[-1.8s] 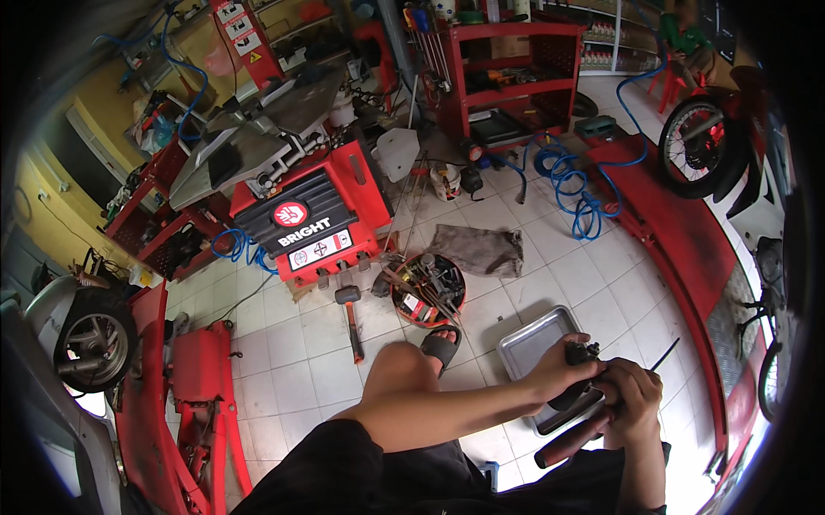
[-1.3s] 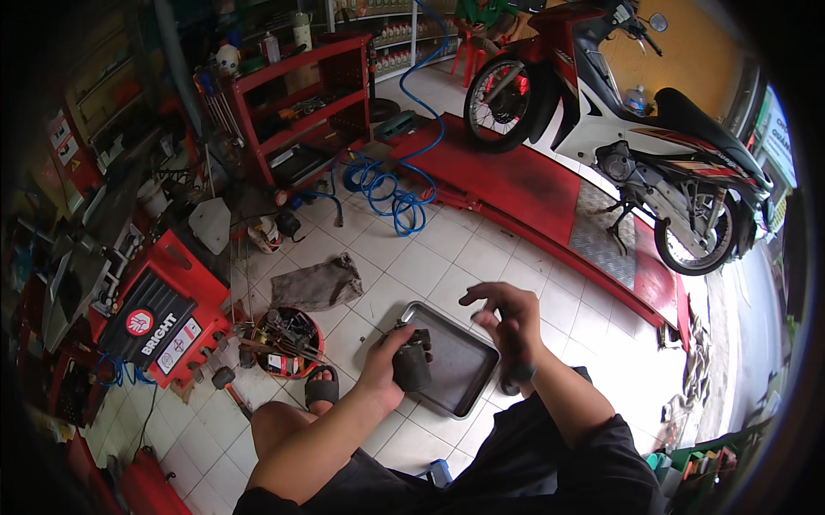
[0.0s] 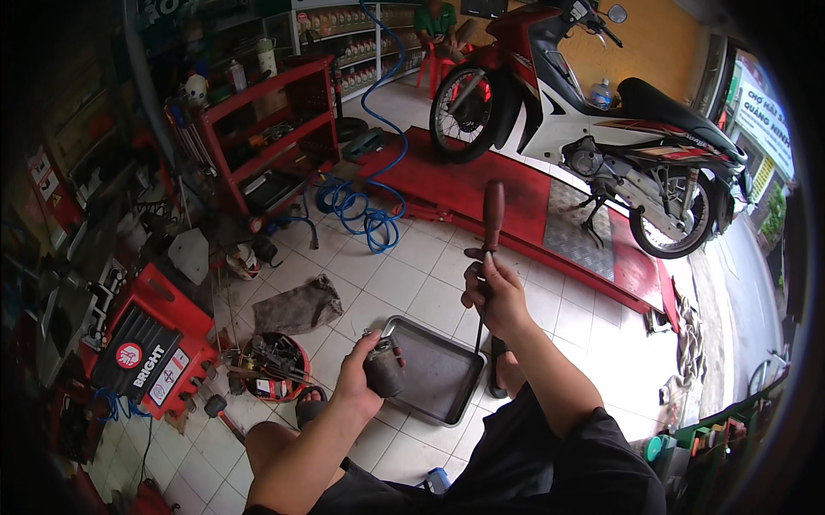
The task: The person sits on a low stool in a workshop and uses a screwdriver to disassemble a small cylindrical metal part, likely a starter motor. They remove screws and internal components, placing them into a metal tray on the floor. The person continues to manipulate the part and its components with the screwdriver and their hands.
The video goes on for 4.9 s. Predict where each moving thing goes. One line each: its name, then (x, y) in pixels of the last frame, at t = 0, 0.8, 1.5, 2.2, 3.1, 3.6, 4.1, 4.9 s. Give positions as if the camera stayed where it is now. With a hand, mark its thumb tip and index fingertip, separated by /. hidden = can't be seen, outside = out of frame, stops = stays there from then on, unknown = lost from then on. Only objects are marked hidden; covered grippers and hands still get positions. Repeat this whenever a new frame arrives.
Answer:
dark cylindrical starter motor: (383, 368) (377, 364) (378, 354) (377, 356) (392, 372) (397, 374) (402, 378) (408, 380)
long screwdriver with red handle: (489, 257) (476, 266) (516, 312) (509, 326) (499, 320) (499, 330) (485, 312) (490, 343)
left hand: (375, 333)/(383, 340) (366, 329)/(379, 337) (380, 326)/(374, 322) (383, 332)/(370, 324) (390, 339)/(396, 347) (393, 339)/(400, 348) (402, 345)/(409, 352) (403, 347)/(413, 353)
right hand: (490, 254)/(467, 257) (465, 278)/(459, 267) (478, 320)/(484, 311) (470, 330)/(462, 338) (447, 337)/(443, 324) (436, 341)/(438, 328) (432, 345)/(429, 326) (439, 348)/(422, 319)

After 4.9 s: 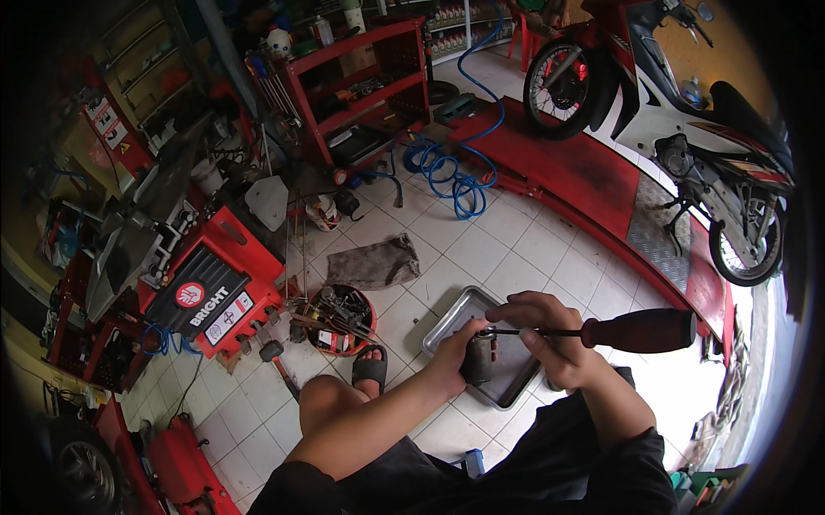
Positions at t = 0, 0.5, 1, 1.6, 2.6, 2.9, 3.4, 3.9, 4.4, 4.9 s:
dark cylindrical starter motor: (478, 357) (489, 371) (484, 369) (482, 364) (477, 356) (476, 358) (474, 358) (475, 356) (474, 356) (463, 354)
long screwdriver with red handle: (577, 333) (584, 321) (550, 296) (572, 295) (583, 320) (576, 327) (579, 327) (581, 328) (580, 329) (527, 310)
left hand: (481, 321)/(489, 329) (498, 334)/(502, 348) (489, 334)/(496, 348) (488, 330)/(491, 339) (483, 321)/(487, 332) (482, 321)/(486, 332) (480, 322)/(485, 332) (483, 320)/(487, 330) (480, 319)/(485, 329) (460, 317)/(475, 326)
right hand: (526, 330)/(515, 296) (537, 332)/(515, 311) (529, 328)/(517, 326) (528, 325)/(522, 321) (527, 333)/(521, 332) (531, 331)/(521, 337) (527, 330)/(520, 333) (529, 330)/(522, 333) (525, 332)/(520, 337) (511, 336)/(504, 330)

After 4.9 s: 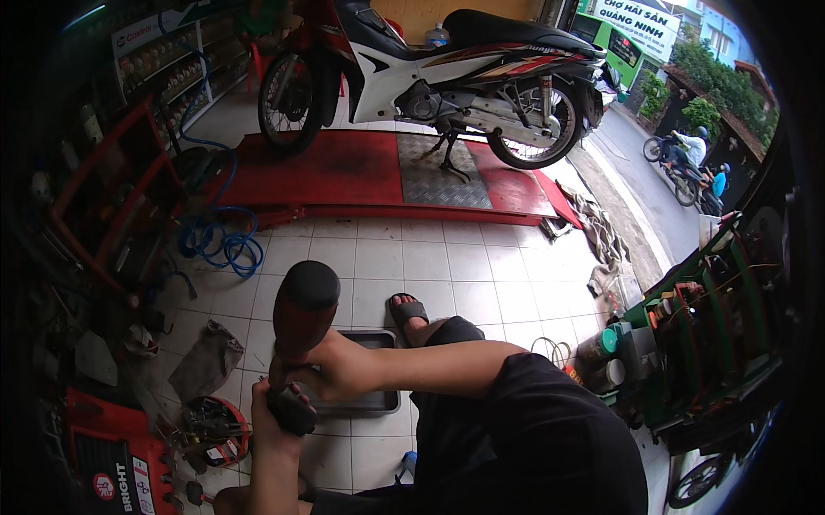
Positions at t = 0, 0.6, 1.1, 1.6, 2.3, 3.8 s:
dark cylindrical starter motor: (291, 408) (290, 408) (288, 408) (293, 408) (298, 408) (312, 407)
long screwdriver with red handle: (294, 348) (295, 345) (299, 343) (311, 337) (300, 336) (281, 343)
left hand: (264, 380)/(282, 379) (260, 379)/(283, 380) (258, 380)/(281, 379) (267, 378)/(286, 377) (272, 381)/(291, 379) (282, 378)/(303, 374)

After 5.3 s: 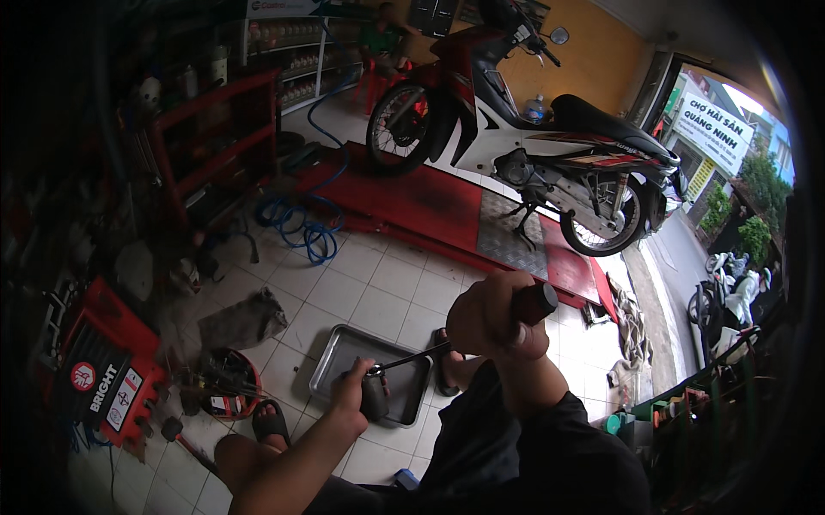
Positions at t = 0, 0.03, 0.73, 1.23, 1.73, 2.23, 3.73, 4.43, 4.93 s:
dark cylindrical starter motor: (374, 394) (374, 393) (368, 387) (363, 380) (328, 357) (324, 359) (279, 336) (261, 330) (231, 331)
long screwdriver with red handle: (449, 344) (447, 345) (445, 368) (458, 367) (417, 359) (401, 370) (402, 313) (394, 292) (372, 353)
left hand: (371, 360)/(374, 368) (370, 360)/(373, 367) (369, 355)/(371, 361) (360, 347)/(363, 353) (321, 324)/(326, 329) (320, 324)/(323, 330) (257, 304)/(276, 309) (235, 297)/(250, 303) (232, 308)/(211, 297)
right hand: (518, 345)/(500, 332) (509, 340)/(497, 330) (486, 402)/(489, 372) (543, 416)/(528, 378) (523, 425)/(508, 392) (501, 445)/(486, 411) (407, 281)/(410, 286) (419, 326)/(408, 306) (405, 370)/(392, 342)

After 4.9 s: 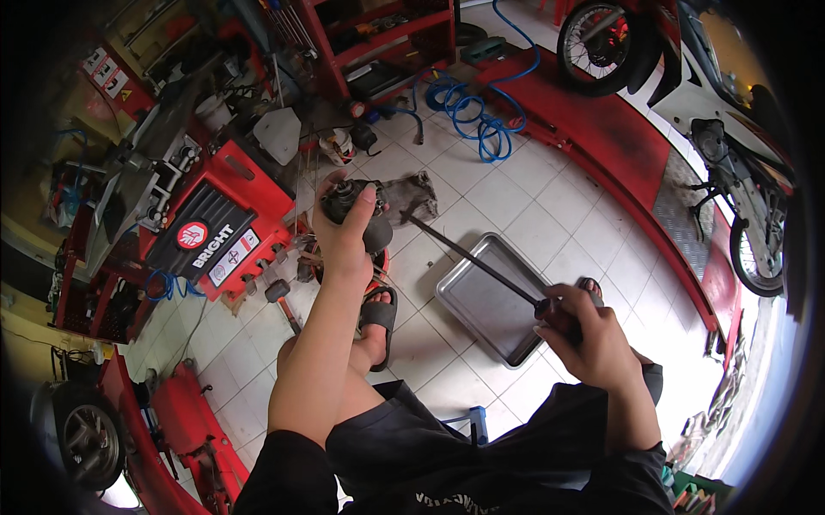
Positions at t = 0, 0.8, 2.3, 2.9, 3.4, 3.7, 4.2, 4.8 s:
dark cylindrical starter motor: (362, 216) (370, 219) (364, 220) (369, 219) (365, 221) (371, 219) (415, 216) (483, 236)
long screwdriver with red handle: (522, 295) (514, 295) (519, 299) (522, 306) (519, 306) (522, 304) (617, 243) (513, 264)
left hand: (370, 191)/(349, 173) (383, 200)/(356, 170) (388, 210)/(352, 189) (398, 212)/(360, 189) (396, 214)/(357, 190) (402, 213)/(360, 187) (415, 176)/(417, 185) (459, 183)/(484, 208)
right hand: (549, 331)/(552, 293) (542, 334)/(542, 302) (552, 326)/(548, 309) (545, 338)/(546, 317) (542, 338)/(546, 315) (543, 337)/(547, 314) (597, 276)/(597, 239) (477, 282)/(495, 262)

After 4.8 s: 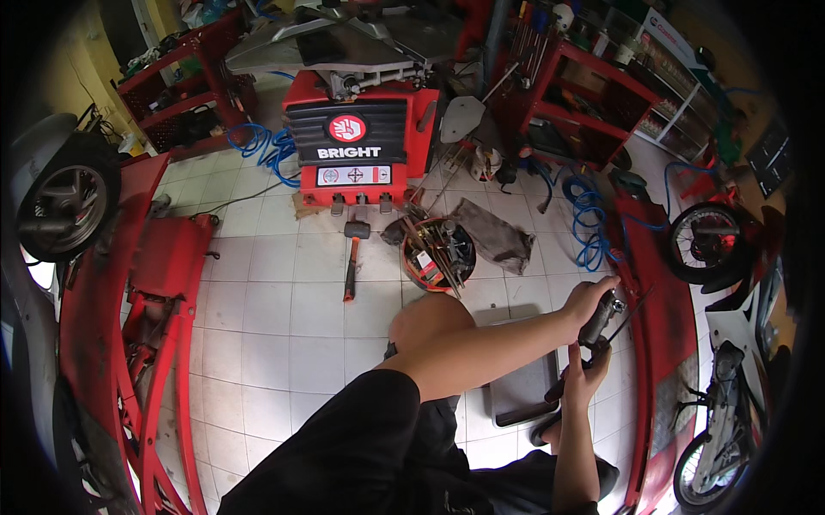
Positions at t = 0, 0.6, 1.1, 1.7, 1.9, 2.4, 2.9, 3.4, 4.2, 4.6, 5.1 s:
dark cylindrical starter motor: (599, 318) (598, 300) (608, 327) (575, 364) (594, 357) (584, 346) (580, 353) (612, 360) (549, 364) hidden hidden
long screwdriver with red handle: (601, 348) (607, 341) (616, 365) (571, 393) (598, 392) (603, 358) (595, 376) (600, 383) (523, 392) hidden hidden
left hand: (615, 278)/(612, 302) (604, 260)/(616, 281) (622, 299)/(624, 290) (606, 317)/(590, 293) (609, 346)/(593, 345) (599, 304)/(594, 317) (600, 316)/(588, 333) (588, 287)/(582, 310) (597, 315)/(596, 328) stops
right hand: (574, 344)/(588, 339) (573, 329)/(593, 319) (593, 349)/(593, 338) (574, 373)/(565, 374) (578, 371)/(578, 372) (570, 364)/(602, 355) (577, 369)/(567, 371) (612, 377)/(593, 368) (524, 360)/(526, 372) (579, 386)/(570, 386) (592, 392)/(582, 395)

